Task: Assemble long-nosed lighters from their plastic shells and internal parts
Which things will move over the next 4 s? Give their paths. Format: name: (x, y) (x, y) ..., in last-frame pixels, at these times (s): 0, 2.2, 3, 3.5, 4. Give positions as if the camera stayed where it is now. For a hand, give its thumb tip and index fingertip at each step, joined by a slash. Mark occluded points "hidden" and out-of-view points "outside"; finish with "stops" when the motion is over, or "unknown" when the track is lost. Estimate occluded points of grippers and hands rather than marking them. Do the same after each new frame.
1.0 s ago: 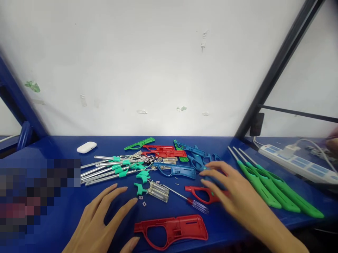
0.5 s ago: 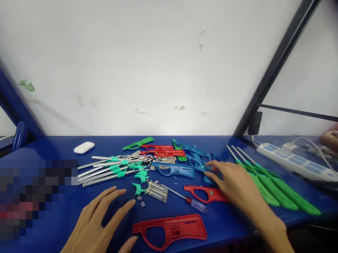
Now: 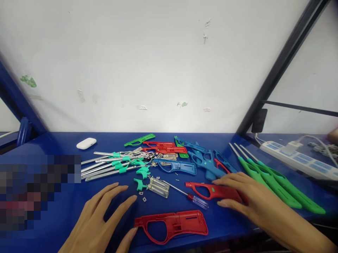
left hand: (125, 226)/(135, 197) (124, 224)/(134, 200) (139, 188)/(144, 183) (137, 182)/(140, 180) (139, 175)/(142, 176)
right hand: (217, 196)/(212, 183) (205, 195)/(198, 193) (176, 178)/(175, 176) (185, 169)/(183, 165) (180, 168)/(178, 163)

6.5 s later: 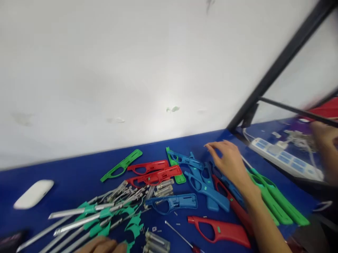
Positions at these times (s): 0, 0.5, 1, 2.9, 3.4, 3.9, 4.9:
metal nozzle tube with green collar and wires: (100, 214) (100, 214) (100, 214) hidden hidden outside outside
right hand: (204, 149)/(205, 143) (225, 237)/(216, 225) outside unknown

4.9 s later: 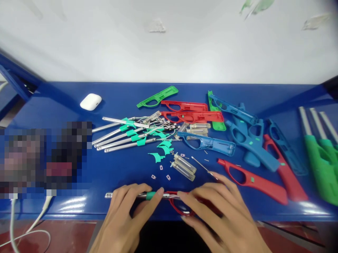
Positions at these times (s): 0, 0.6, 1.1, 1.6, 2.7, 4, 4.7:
red lighter shell half, open side up: (182, 202) (197, 202) (198, 202) (199, 202) (205, 202) (200, 199) (198, 200)
green plastic trigger: (157, 157) (157, 157) (157, 157) (157, 157) (156, 158) (185, 208) hidden
left hand: (130, 205)/(161, 191) (126, 214)/(157, 194) (131, 213)/(156, 194) (137, 208)/(159, 192) (155, 164)/(155, 153) (181, 234)/(179, 202) unknown
right hand: (192, 211)/(181, 197) (214, 206)/(206, 207) (216, 206)/(206, 207) (214, 207)/(202, 201) unknown

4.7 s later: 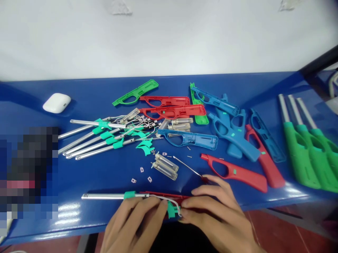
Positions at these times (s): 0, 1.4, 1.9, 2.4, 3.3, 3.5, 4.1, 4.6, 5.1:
metal nozzle tube with green collar and wires: hidden (118, 189) (116, 193) (115, 195) (114, 196) (115, 196) (110, 195) (126, 200) (127, 202)
right hand: (193, 221)/(182, 219) (195, 214)/(183, 215) (197, 212)/(186, 214) (190, 206)/(181, 210) (190, 206)/(184, 212) (188, 205)/(183, 211) (192, 208)/(182, 211) (190, 205)/(181, 211) (190, 206)/(181, 211)

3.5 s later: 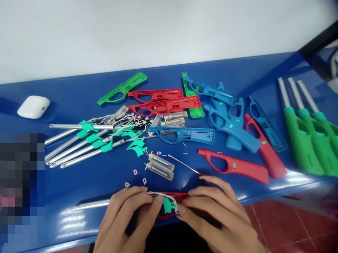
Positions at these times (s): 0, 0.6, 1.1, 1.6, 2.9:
metal nozzle tube with green collar and wires: (107, 203) (101, 204) (120, 206) (122, 208) (105, 210)
left hand: (135, 209)/(162, 201) (130, 214)/(149, 201) (117, 215)/(134, 203) (113, 227)/(136, 209) (144, 214)/(159, 201)

